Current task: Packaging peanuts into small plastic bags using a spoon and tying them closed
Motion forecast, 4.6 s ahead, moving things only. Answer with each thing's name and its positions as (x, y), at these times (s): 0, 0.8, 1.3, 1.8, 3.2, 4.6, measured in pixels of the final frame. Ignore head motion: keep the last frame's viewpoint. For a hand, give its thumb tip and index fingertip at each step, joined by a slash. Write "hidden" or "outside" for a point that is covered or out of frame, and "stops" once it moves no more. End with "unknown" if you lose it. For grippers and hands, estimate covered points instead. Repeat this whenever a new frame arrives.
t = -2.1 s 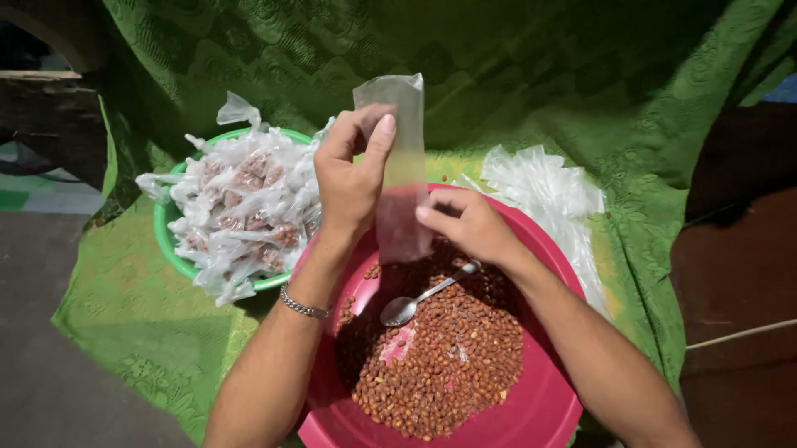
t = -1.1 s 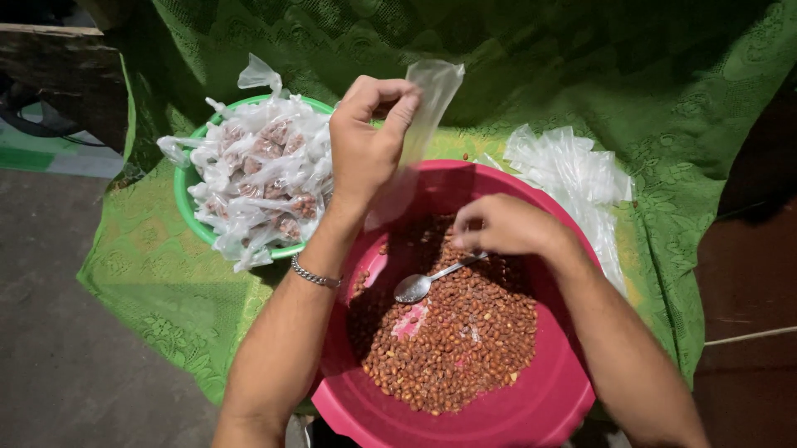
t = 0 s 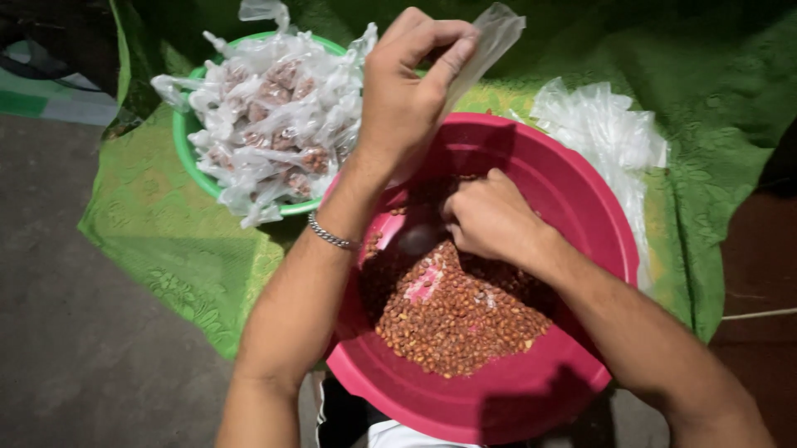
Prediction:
small clear plastic bag: (451, 93) (476, 79) (469, 107) (459, 175) (453, 194) (451, 161)
metal spoon: (438, 233) (415, 272) (465, 218) (571, 189) (549, 180) (603, 115)
left hand: (468, 40)/(475, 38) (480, 56)/(486, 53) (485, 84)/(486, 86) (477, 168)/(478, 162) (490, 162)/(483, 177) (507, 101)/(510, 122)
right hand: (454, 226)/(452, 226) (426, 261)/(423, 261) (485, 217)/(485, 213) (599, 193)/(599, 194) (568, 183)/(577, 168) (624, 119)/(637, 113)

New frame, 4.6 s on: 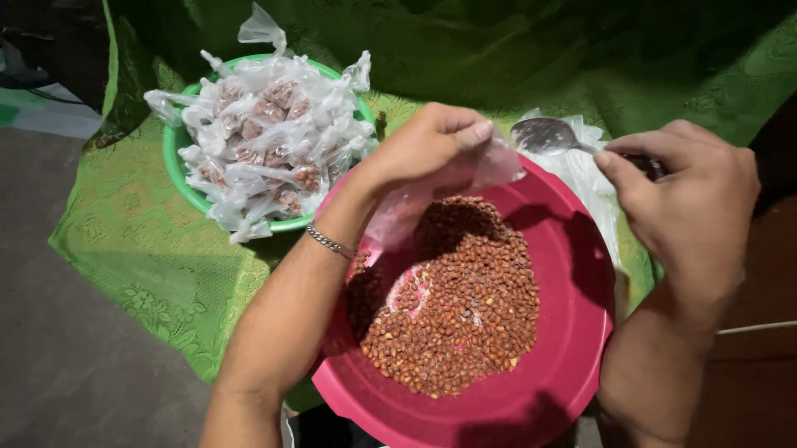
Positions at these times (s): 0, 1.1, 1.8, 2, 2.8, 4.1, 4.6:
small clear plastic bag: (438, 184) (433, 170) (437, 165) (438, 162) (441, 235) (443, 228) (440, 228)
metal spoon: (580, 146) (409, 251) (429, 258) (483, 236) (604, 221) (599, 202) (584, 209)
left hand: (492, 130)/(494, 149) (459, 118)/(467, 112) (464, 116)/(462, 115) (469, 128)/(456, 121) (507, 243)/(498, 222) (508, 217)/(511, 210) (515, 218)/(515, 206)
right hand: (598, 149)/(610, 145) (428, 265)/(423, 253) (438, 253)/(444, 250) (502, 235)/(499, 230) (631, 227)/(633, 220) (625, 206)/(634, 201) (607, 210)/(612, 204)

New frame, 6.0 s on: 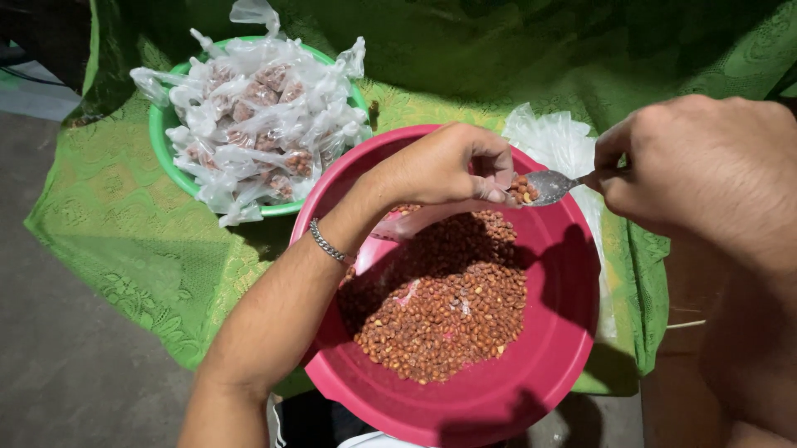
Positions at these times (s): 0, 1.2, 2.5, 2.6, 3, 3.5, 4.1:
small clear plastic bag: (433, 214) (439, 182) (461, 156) (475, 136) (506, 119) (516, 118) (489, 104)
metal spoon: (575, 183) (468, 235) (457, 263) stops
left hand: (497, 199)/(499, 190) (476, 140)/(474, 127) (449, 50)/(472, 77) (466, 77)/(494, 121) (496, 116)/(498, 159) (500, 120)/(487, 161) (460, 120)/(437, 145)
right hand: (604, 185)/(603, 168) (483, 228)/(487, 222) (454, 159)/(450, 162) (477, 152)/(471, 154) (497, 117)/(500, 115) (547, 87)/(536, 98) (611, 84)/(692, 41)

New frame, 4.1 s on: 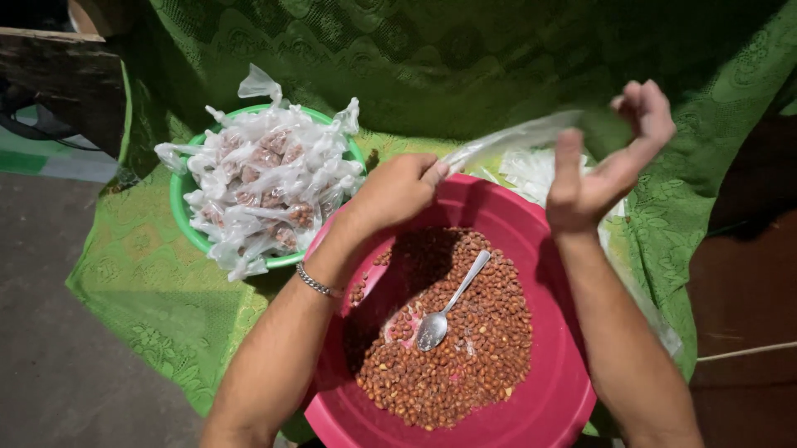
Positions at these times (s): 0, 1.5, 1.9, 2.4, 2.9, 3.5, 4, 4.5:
small clear plastic bag: (473, 149) (461, 198) (447, 191) (460, 226) (444, 203) (452, 165) (438, 160) (451, 175)
left hand: (447, 166)/(428, 190) (473, 200)/(476, 163) (469, 178)/(473, 160) (473, 211)/(481, 205) (439, 210)/(433, 205) (464, 156)/(458, 159) (445, 153)/(444, 151) (455, 178)/(457, 174)
right hand: (573, 131)/(646, 88) (470, 177)/(461, 190) (469, 189)/(466, 197) (457, 191)/(457, 211) (445, 188)/(442, 204) (447, 183)/(442, 201) (445, 190)/(443, 190) (458, 179)/(459, 165)

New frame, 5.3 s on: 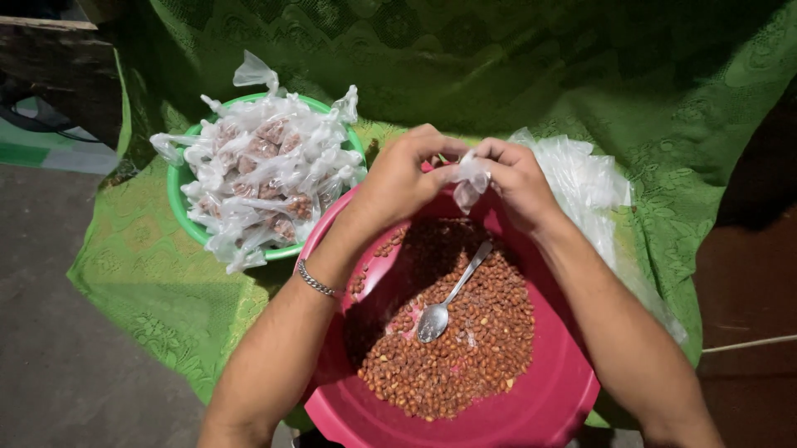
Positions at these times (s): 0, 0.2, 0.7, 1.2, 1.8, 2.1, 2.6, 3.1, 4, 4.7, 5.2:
small clear plastic bag: (470, 178) (470, 182) (451, 176) (425, 153) (237, 78) (248, 134) hidden hidden hidden hidden hidden
small clear plastic bag: (654, 302) (654, 302) (654, 302) (654, 302) (654, 302) (654, 302) (654, 302) (654, 302) (644, 257) (468, 141) (439, 140)
left hand: (461, 174)/(473, 151) (458, 174)/(468, 161) (442, 171)/(450, 147) (407, 128)/(413, 116) (213, 84)/(206, 77) (285, 107)/(281, 104) (455, 186)/(463, 166) (451, 202)/(461, 172) (458, 185)/(461, 182) (451, 89)/(477, 107) (441, 105)/(441, 90)
right hand: (466, 168)/(467, 174) (469, 172)/(468, 180) (453, 189)/(453, 185) (441, 186)/(435, 171) (429, 215)/(423, 204) (427, 217)/(419, 203) (493, 138)/(491, 137) (519, 124)/(515, 125) (673, 276)/(662, 268) (491, 126)/(494, 131) (440, 175)/(447, 174)

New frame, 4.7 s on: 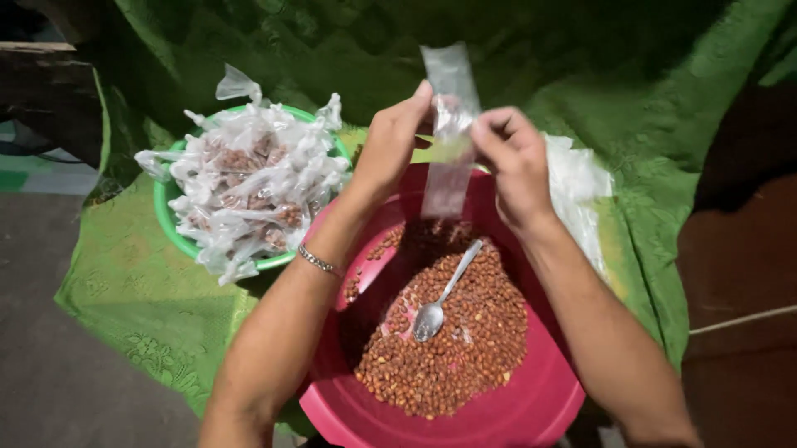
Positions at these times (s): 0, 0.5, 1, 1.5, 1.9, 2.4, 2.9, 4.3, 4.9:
metal spoon: (447, 291) (447, 291) (447, 291) (448, 289) (448, 290) (432, 281) (424, 260) (422, 288) (553, 208)
small clear plastic bag: (451, 134) (423, 135) (416, 147) (405, 143) (394, 156) (388, 155) (387, 158) (406, 163) (433, 204)
left hand: (432, 86)/(459, 103) (423, 103)/(422, 88) (418, 102)/(420, 96) (406, 94)/(409, 102) (399, 95)/(400, 97) (397, 92)/(398, 94) (397, 91)/(399, 91) (423, 112)/(421, 118) (466, 190)/(463, 183)
right hand: (474, 121)/(477, 126) (427, 172)/(434, 170) (420, 199)/(426, 195) (455, 260)/(454, 250) (468, 258)/(464, 262) (463, 270)/(458, 274) (430, 252)/(438, 246) (428, 283)/(439, 275) (571, 209)/(595, 220)

